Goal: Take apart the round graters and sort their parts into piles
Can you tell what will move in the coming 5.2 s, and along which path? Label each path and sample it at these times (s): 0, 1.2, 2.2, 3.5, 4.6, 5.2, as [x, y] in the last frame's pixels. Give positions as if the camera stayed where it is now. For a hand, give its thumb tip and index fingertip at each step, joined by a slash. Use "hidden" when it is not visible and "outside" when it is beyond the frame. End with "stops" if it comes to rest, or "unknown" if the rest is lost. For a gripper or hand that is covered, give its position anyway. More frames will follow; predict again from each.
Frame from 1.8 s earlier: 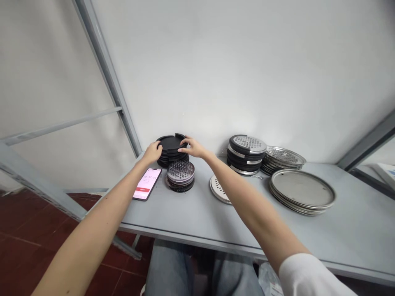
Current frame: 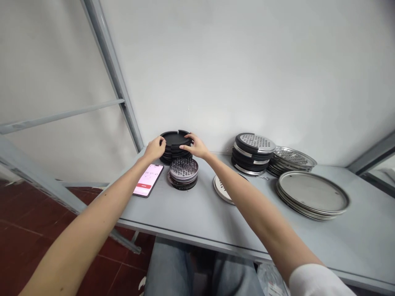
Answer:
perforated steel grater lid: [227, 187] [227, 187] [227, 187] [228, 184] [229, 184] [228, 171]
left hand: [164, 141]/[166, 141] [165, 142]/[167, 143] [218, 169]/[219, 159] [231, 203]/[225, 172] [228, 206]/[224, 171] [226, 179]/[220, 165]
right hand: [179, 147]/[182, 137] [179, 147]/[183, 133] [230, 165]/[224, 164] [236, 201]/[227, 175] [235, 195]/[229, 175] [244, 184]/[239, 166]

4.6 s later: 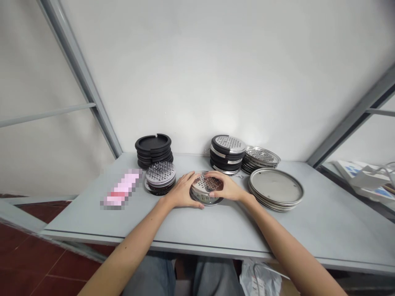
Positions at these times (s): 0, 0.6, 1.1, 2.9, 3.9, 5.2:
perforated steel grater lid: [207, 186] [205, 173] [209, 169] [264, 150] [262, 152] [263, 154]
left hand: [204, 208]/[201, 174] [199, 181]/[196, 168] [190, 173]/[195, 167] [186, 170]/[191, 170] [195, 178]/[197, 180] [205, 206]/[200, 176]
right hand: [209, 196]/[205, 177] [216, 185]/[212, 168] [227, 169]/[223, 163] [276, 152]/[281, 154] [273, 158]/[276, 160] [210, 183]/[205, 178]

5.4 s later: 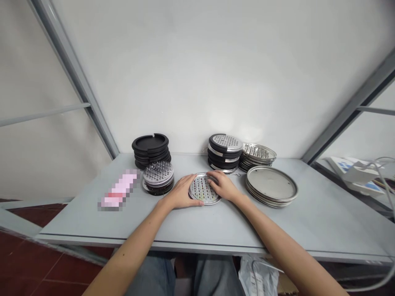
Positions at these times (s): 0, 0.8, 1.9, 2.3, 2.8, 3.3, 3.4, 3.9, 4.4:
left hand: [202, 205]/[199, 174] [201, 207]/[198, 176] [190, 184]/[196, 182] stops
right hand: [209, 180]/[205, 175] [218, 169]/[209, 172] [213, 174]/[208, 180] [212, 175]/[208, 180] [210, 179]/[206, 180] stops

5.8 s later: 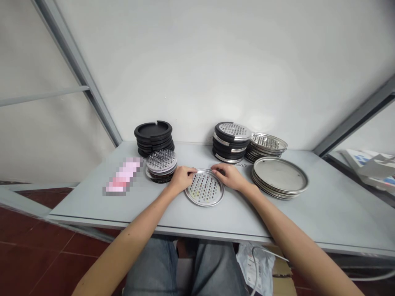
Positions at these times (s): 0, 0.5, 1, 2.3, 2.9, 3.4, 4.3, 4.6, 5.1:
small spiked metal grater disc: [204, 187] [205, 188] [207, 188] [217, 189] [216, 188] [215, 186] [213, 180] [213, 178] [214, 170]
shiny round steel base tray: [204, 189] [205, 190] [207, 190] [217, 191] stops
left hand: [192, 174]/[199, 172] [192, 170]/[198, 167] [195, 174]/[199, 169] [207, 195]/[208, 172] [207, 194]/[207, 172] [209, 192]/[207, 170] [207, 182]/[208, 167] [206, 181]/[206, 167] [209, 187]/[202, 158]
right hand: [214, 171]/[210, 171] [214, 172]/[210, 172] [215, 172]/[211, 172] [216, 173]/[214, 176] [215, 172]/[214, 174] [215, 169]/[215, 172] [217, 165]/[215, 165] [217, 164]/[215, 161] [223, 158]/[223, 156]

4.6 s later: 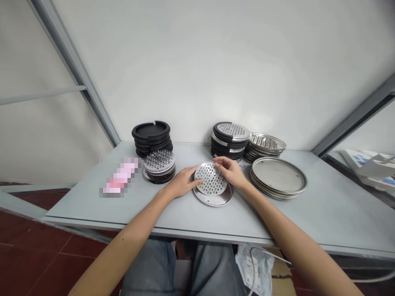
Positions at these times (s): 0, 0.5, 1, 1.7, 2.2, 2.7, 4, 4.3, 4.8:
small spiked metal grater disc: [210, 178] [211, 171] [203, 168] [204, 172] [177, 158] [159, 155] [158, 159] stops
left hand: [204, 182]/[204, 168] [206, 188]/[200, 158] [209, 189]/[198, 154] [212, 194]/[201, 151] [188, 174]/[173, 141] [169, 165]/[155, 146] [191, 179]/[188, 161] [212, 211]/[206, 172] [211, 207]/[206, 171]
right hand: [215, 164]/[213, 162] [220, 159]/[220, 156] [218, 164]/[215, 157] [221, 165]/[215, 157] [222, 163]/[215, 158] [214, 170]/[208, 167] [217, 167]/[213, 164] stops

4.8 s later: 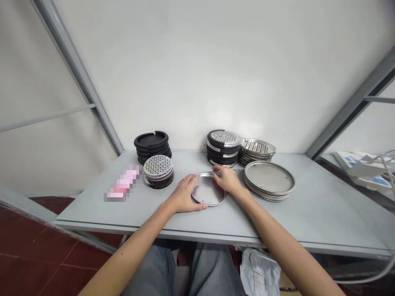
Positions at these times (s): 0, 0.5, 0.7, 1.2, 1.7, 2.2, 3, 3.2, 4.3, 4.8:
shiny round steel base tray: [208, 189] [210, 186] [230, 175] [270, 172] [269, 176] stops
left hand: [205, 209]/[201, 175] [204, 210]/[193, 168] [203, 202]/[193, 168] [200, 193]/[197, 176] [200, 193]/[198, 180] [200, 195]/[198, 176] [199, 193]/[198, 180] [195, 189]/[198, 182] [196, 173]/[197, 167] [196, 173]/[197, 174]
right hand: [213, 173]/[211, 170] [218, 168]/[216, 168] [244, 160]/[241, 159] [291, 163]/[290, 161] [288, 167]/[287, 166] [249, 173]/[261, 159] [242, 173]/[253, 163] [222, 177]/[223, 166] [212, 168]/[207, 160] [213, 145]/[218, 136]

